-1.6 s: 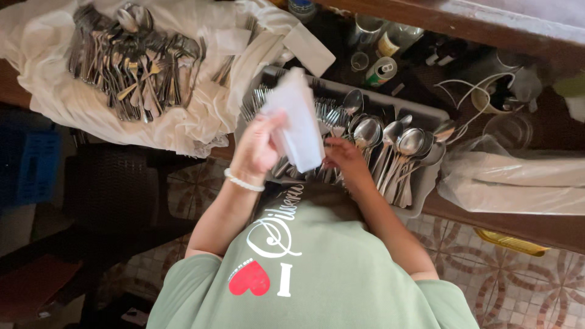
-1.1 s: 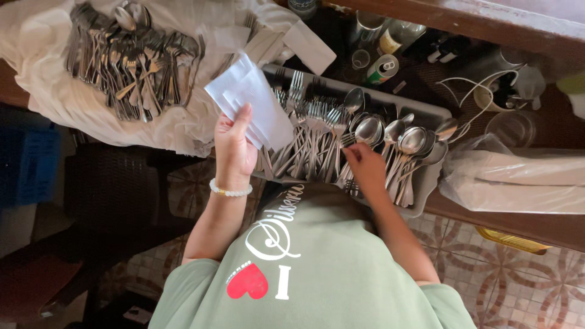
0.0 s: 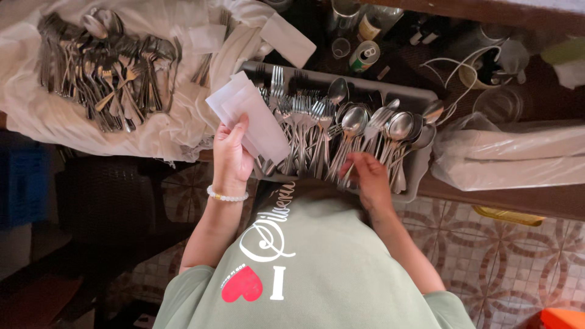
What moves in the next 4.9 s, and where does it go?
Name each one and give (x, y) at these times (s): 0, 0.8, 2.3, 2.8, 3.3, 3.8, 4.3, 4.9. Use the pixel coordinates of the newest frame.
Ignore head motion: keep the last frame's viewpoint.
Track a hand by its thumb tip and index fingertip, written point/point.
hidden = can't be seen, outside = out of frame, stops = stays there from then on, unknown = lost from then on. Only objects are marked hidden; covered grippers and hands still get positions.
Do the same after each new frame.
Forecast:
white paper napkin: (249, 119) (253, 122) (259, 127) (270, 129) (293, 135) (290, 129) (300, 127) (291, 133)
metal fork: (363, 144) (374, 133) (387, 150) (378, 145) (335, 145) (329, 141) (329, 141) (340, 158)
metal spoon: hidden hidden (395, 144) (380, 147) (330, 144) (326, 142) (327, 141) (340, 158)
left hand: (243, 116)/(241, 103) (246, 119)/(244, 107) (253, 125)/(253, 114) (272, 127)/(273, 118) (283, 130)/(295, 122) (282, 123)/(292, 116) (294, 126)/(299, 105) (290, 139)/(302, 130)
right hand: (359, 153)/(352, 153) (366, 143)/(377, 141) (393, 148)/(396, 146) (382, 143)/(380, 147) (328, 149)/(329, 152) (323, 147)/(324, 148) (325, 144)/(326, 141) (332, 145)/(330, 112)

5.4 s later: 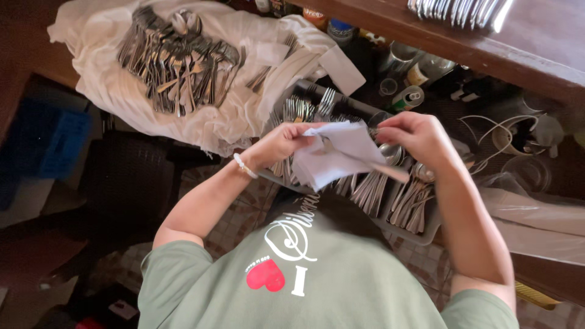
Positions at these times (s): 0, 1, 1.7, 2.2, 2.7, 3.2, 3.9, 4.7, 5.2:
white paper napkin: (336, 154) (327, 137) (330, 133) (336, 128) (340, 130) (333, 131) (319, 140) (320, 135) (325, 135)
metal fork: (360, 159) hidden (363, 117) (371, 123) (374, 131) (357, 135) (336, 159) (339, 160) (341, 160)
metal spoon: (360, 159) hidden (363, 117) (371, 123) (374, 131) (357, 135) (336, 159) (339, 160) (341, 160)
left hand: (315, 141)/(327, 130) (311, 133)/(317, 120) (304, 129)/(312, 119) (312, 129)/(321, 119) (314, 132)/(329, 119) (305, 128)/(316, 111) (315, 125)/(332, 117) (324, 124)/(338, 116) (320, 120)/(338, 112)
right hand: (383, 132)/(381, 127) (336, 163)/(335, 129) (350, 124)/(347, 118) (313, 177)/(309, 137) (324, 135)/(324, 131) (358, 146)/(361, 126) (338, 169)/(339, 164) (330, 159)/(332, 124) (362, 119)/(343, 126)

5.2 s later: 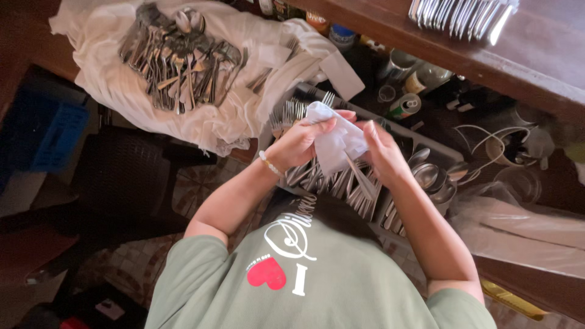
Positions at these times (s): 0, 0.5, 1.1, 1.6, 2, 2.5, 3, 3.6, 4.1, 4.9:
white paper napkin: (335, 137) (337, 147) (330, 129) (340, 129) (334, 113) (346, 103) (346, 106) (344, 103) (346, 107) (340, 107)
metal fork: (350, 163) (352, 167) (366, 150) (352, 152) (341, 153) (338, 149) (338, 149) (337, 151) (342, 152) (333, 146)
metal spoon: (350, 163) (352, 167) (366, 150) (352, 150) (341, 150) (339, 144) (339, 145) (338, 147) (343, 147) (334, 142)
left hand: (332, 121)/(350, 115) (339, 132)/(354, 128) (337, 120)/(351, 113) (345, 128)/(352, 124) (337, 119)/(346, 111) (330, 112)/(342, 138) (332, 114)/(341, 139) (345, 111)/(341, 133) (356, 129)/(371, 139) (353, 121)/(365, 133)
right hand: (372, 124)/(352, 129) (345, 143)/(341, 143) (344, 162)/(343, 130) (351, 136)/(348, 135) (353, 138)/(336, 140) (329, 173)/(329, 168) (327, 168)/(331, 163) (333, 165)/(338, 158) (337, 190)/(334, 190) (328, 176)/(326, 173)

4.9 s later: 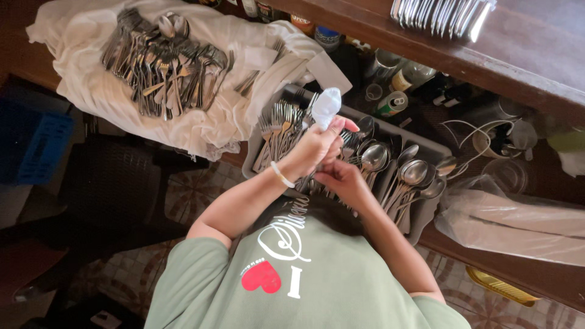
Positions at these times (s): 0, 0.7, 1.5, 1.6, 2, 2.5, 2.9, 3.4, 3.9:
white paper napkin: (326, 108) (343, 93) (444, 11) outside hidden hidden hidden hidden hidden
metal fork: (322, 146) (341, 135) (432, 57) (501, 18) hidden hidden hidden hidden hidden
metal spoon: (323, 143) (341, 131) (432, 57) (501, 18) hidden hidden hidden hidden hidden
white paper napkin: (328, 72) (328, 72) (328, 72) (328, 72) (328, 72) (328, 72) (321, 68) (325, 73) (355, 115)
left hand: (339, 121)/(352, 132) (345, 132)/(348, 128) (334, 127)/(339, 111) (320, 138)/(324, 125) (306, 156)/(309, 149) (309, 156)/(314, 150) (295, 165)/(299, 159) (293, 153)/(298, 148) (336, 110)/(334, 88)
right hand: (318, 177)/(316, 173) (333, 161)/(340, 161) (423, 81)/(437, 56) (484, 24)/(497, 15) outside/(495, 6) (360, 87)/(358, 86) (328, 80)/(329, 78) (340, 76)/(344, 73) (381, 129)/(376, 120)

